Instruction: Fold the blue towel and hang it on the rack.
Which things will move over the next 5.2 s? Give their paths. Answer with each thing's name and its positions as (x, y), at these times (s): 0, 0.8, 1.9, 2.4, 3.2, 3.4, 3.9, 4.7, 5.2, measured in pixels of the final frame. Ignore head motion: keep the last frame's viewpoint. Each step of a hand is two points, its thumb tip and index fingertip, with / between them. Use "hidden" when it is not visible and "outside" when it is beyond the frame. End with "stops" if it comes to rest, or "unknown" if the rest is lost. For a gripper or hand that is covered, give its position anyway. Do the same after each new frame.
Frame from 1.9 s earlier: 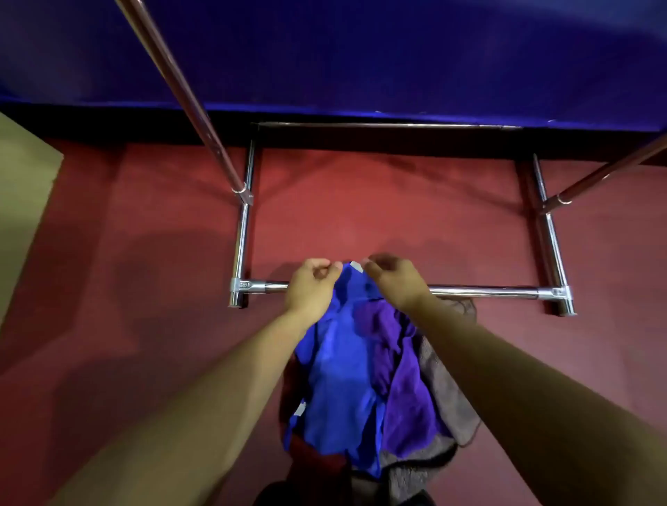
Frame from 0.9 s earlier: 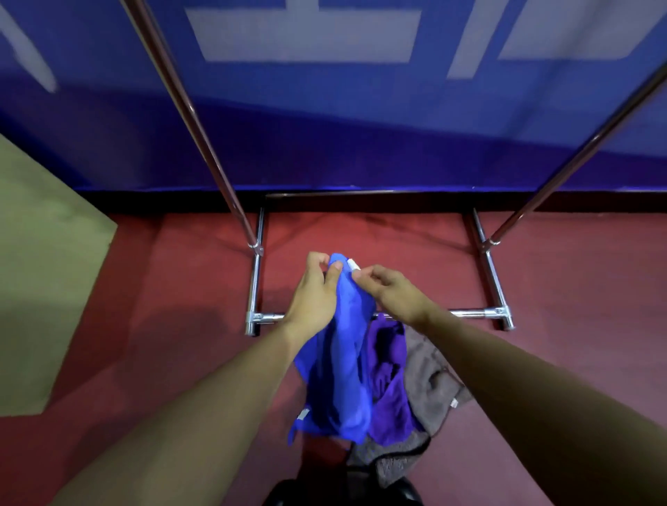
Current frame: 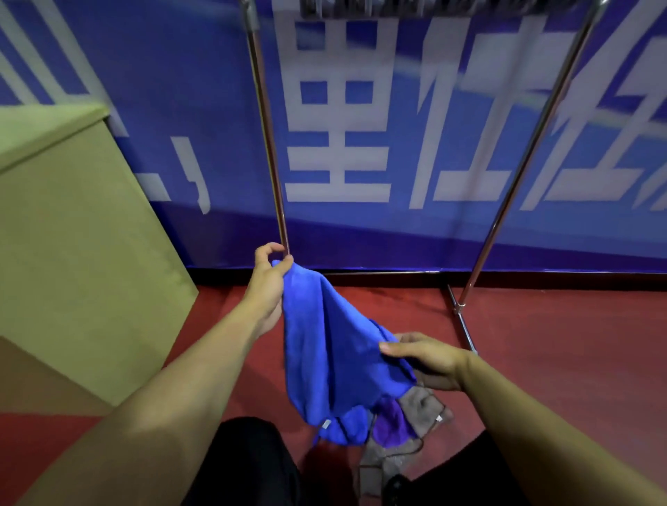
blue towel: (336, 349) (346, 365) (360, 372) (364, 350) (365, 335) (360, 326) (364, 348) (365, 316) (367, 312)
left hand: (289, 259)/(288, 250) (292, 313)/(270, 255) (296, 339)/(285, 340) (282, 344)/(283, 311) (278, 304)/(271, 319) (269, 282)/(269, 302) (269, 285)/(268, 287) (288, 317)/(288, 285) (282, 301)/(282, 297)
right hand: (376, 356)/(364, 358) (412, 344)/(401, 328) (433, 360)/(435, 347) (444, 346)/(439, 323) (447, 332)/(454, 329) (442, 319)/(447, 316) (450, 297)/(457, 279) (435, 322)/(440, 284) (443, 309)/(444, 299)

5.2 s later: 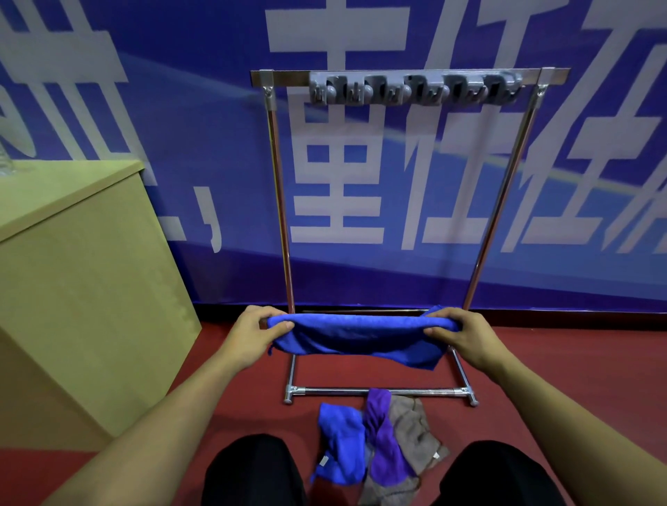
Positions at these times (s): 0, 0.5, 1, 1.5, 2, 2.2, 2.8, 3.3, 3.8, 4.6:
blue towel: (362, 335) (359, 344) (368, 359) (346, 353) (367, 348) (366, 296) (349, 315) (355, 320) (359, 333) (378, 321)
left hand: (289, 325)/(289, 322) (282, 309)/(285, 300) (332, 323)/(338, 307) (360, 330)/(365, 289) (345, 310)/(337, 325) (353, 321)/(396, 370) (311, 307)/(268, 320) (304, 307)/(298, 300) (312, 342)/(280, 316) (356, 339)/(363, 347)
right hand: (427, 332)/(426, 323) (433, 343)/(425, 343) (433, 387)/(422, 369) (360, 339)/(361, 309) (386, 305)/(378, 293) (379, 300)/(384, 279) (397, 313)/(408, 287) (395, 356)/(396, 334) (409, 333)/(401, 319) (398, 321)/(392, 312)

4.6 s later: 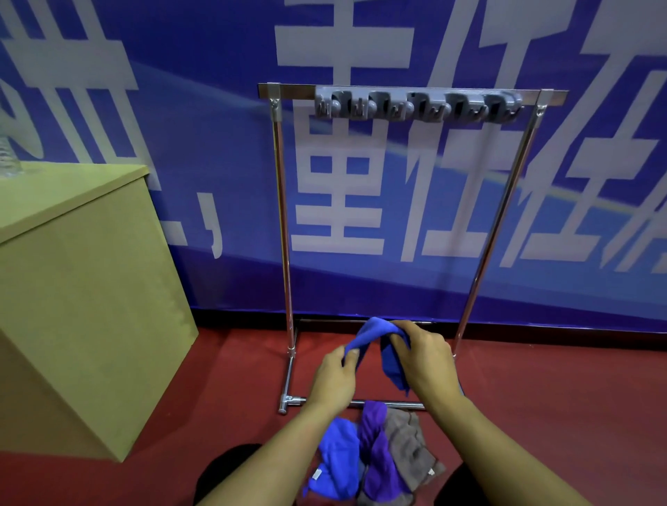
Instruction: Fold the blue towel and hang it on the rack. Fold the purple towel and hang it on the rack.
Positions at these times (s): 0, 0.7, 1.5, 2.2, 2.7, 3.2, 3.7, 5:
blue towel: (375, 333) (361, 342) (358, 234) (327, 108) (323, 139) (324, 143) (323, 137) (323, 137)
left hand: (353, 350)/(360, 358) (348, 325)/(355, 347) (350, 191)/(356, 218) (306, 61)/(307, 70) (300, 115)/(316, 94) (314, 108)/(325, 115) (314, 127)/(328, 141) (354, 387)/(355, 402)
right hand: (395, 333)/(390, 324) (381, 326)/(373, 336) (365, 194)/(361, 195) (346, 69)/(340, 69) (341, 109)/(332, 100) (337, 105)/(328, 107) (358, 128)/(349, 138) (375, 387)/(374, 391)

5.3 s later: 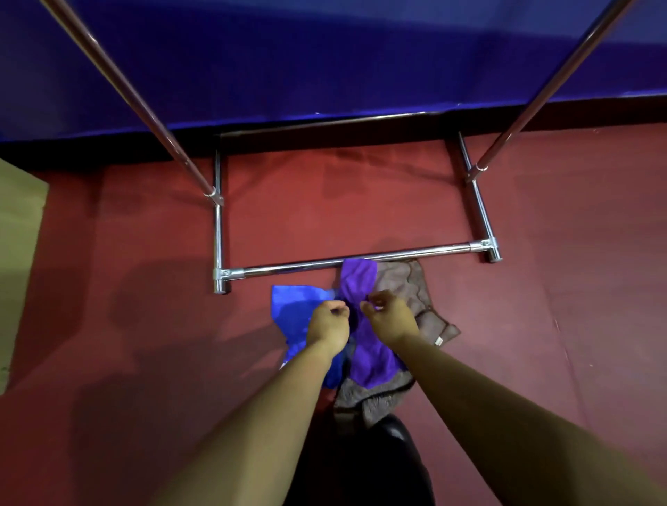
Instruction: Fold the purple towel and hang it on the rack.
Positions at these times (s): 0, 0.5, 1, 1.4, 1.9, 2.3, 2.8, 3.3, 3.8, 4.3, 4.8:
purple towel: (365, 334) (365, 314) (370, 371) hidden hidden hidden hidden hidden hidden hidden hidden
left hand: (347, 311)/(349, 310) (368, 315)/(362, 315) (338, 281)/(341, 293) (303, 282)/(295, 295) unknown
right hand: (361, 305)/(369, 303) (372, 307)/(363, 317) (355, 277)/(347, 290) (306, 312)/(289, 252) unknown

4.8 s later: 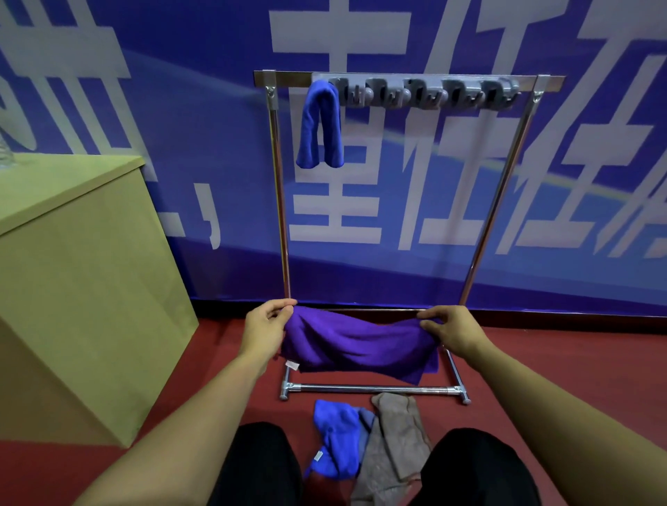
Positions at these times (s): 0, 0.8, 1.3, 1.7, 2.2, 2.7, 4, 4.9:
purple towel: (360, 344) (357, 326) (357, 331) (362, 333) (362, 337) (364, 356) (364, 337) (359, 333)
left hand: (290, 311)/(297, 303) (286, 302)/(275, 289) (280, 304)/(275, 303) (278, 304)/(277, 298) (298, 335)/(299, 311) (296, 336)/(297, 333) (279, 320)/(287, 311) (362, 293)/(350, 249)
right hand: (423, 327)/(420, 320) (423, 310)/(430, 296) (421, 306)/(421, 309) (432, 297)/(433, 296) (417, 336)/(413, 312) (428, 338)/(424, 327) (433, 321)/(439, 311) (396, 353)/(403, 344)

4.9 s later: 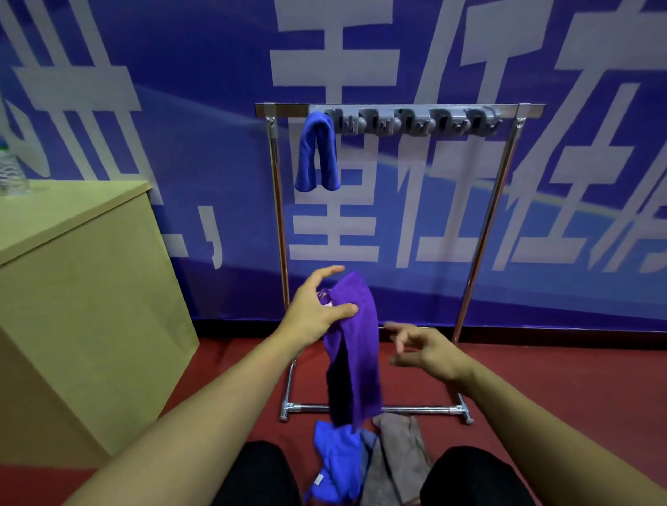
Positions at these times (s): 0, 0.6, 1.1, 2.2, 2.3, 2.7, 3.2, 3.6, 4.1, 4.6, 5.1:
purple towel: (354, 349) (359, 356) (346, 318) (351, 311) (353, 304) (363, 287) (373, 189) (363, 111) (355, 123) (355, 122) (355, 143)
left hand: (357, 310)/(344, 268) (345, 289)/(339, 288) (334, 314)/(328, 283) (345, 287)/(350, 283) (348, 284)/(351, 272) (356, 273)/(360, 256) (356, 174)/(359, 168) (343, 110)/(355, 96) (333, 117)/(343, 96) (331, 119)/(337, 98) (337, 146)/(340, 109)
right hand: (392, 369)/(398, 359) (353, 333)/(349, 302) (375, 313)/(368, 290) (362, 286)/(360, 268) (365, 282)/(359, 264) (372, 268)/(367, 249) (391, 168)/(382, 165) (379, 94)/(368, 89) (371, 107)/(362, 106) (371, 99)/(361, 101) (368, 117)/(359, 117)

